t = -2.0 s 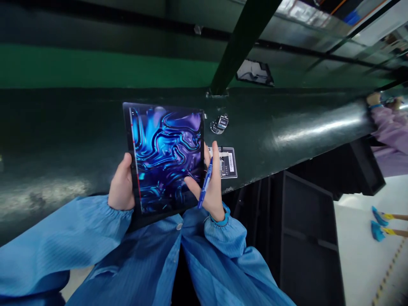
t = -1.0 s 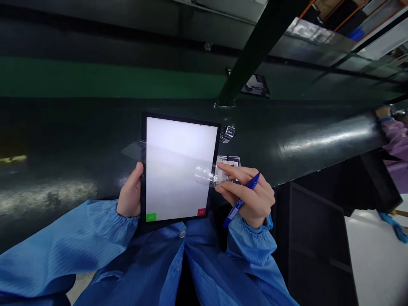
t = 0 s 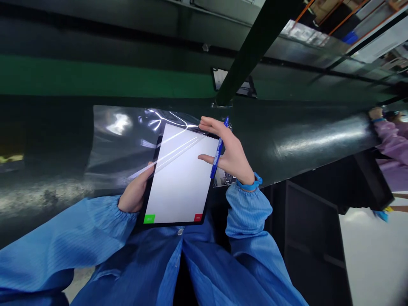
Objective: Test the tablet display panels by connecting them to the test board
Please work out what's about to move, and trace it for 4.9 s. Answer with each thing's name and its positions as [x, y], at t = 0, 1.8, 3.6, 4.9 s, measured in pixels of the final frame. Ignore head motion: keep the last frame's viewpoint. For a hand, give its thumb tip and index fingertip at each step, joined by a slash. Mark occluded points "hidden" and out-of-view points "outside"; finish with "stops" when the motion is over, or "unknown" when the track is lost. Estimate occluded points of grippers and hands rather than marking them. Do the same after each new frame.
tablet display panel: [180, 174] [181, 168] [172, 170] [144, 141]
blue pen: [219, 149] [243, 135] [217, 178] [236, 147]
clear protective film: [147, 149] [182, 174] [171, 170] [140, 136]
left hand: [156, 160]/[166, 163] [153, 159]/[167, 159] [143, 156]/[150, 155] [130, 135]/[118, 127]
right hand: [195, 157]/[202, 118] [236, 119]/[229, 107] [211, 172]/[213, 170] [234, 131]/[231, 127]

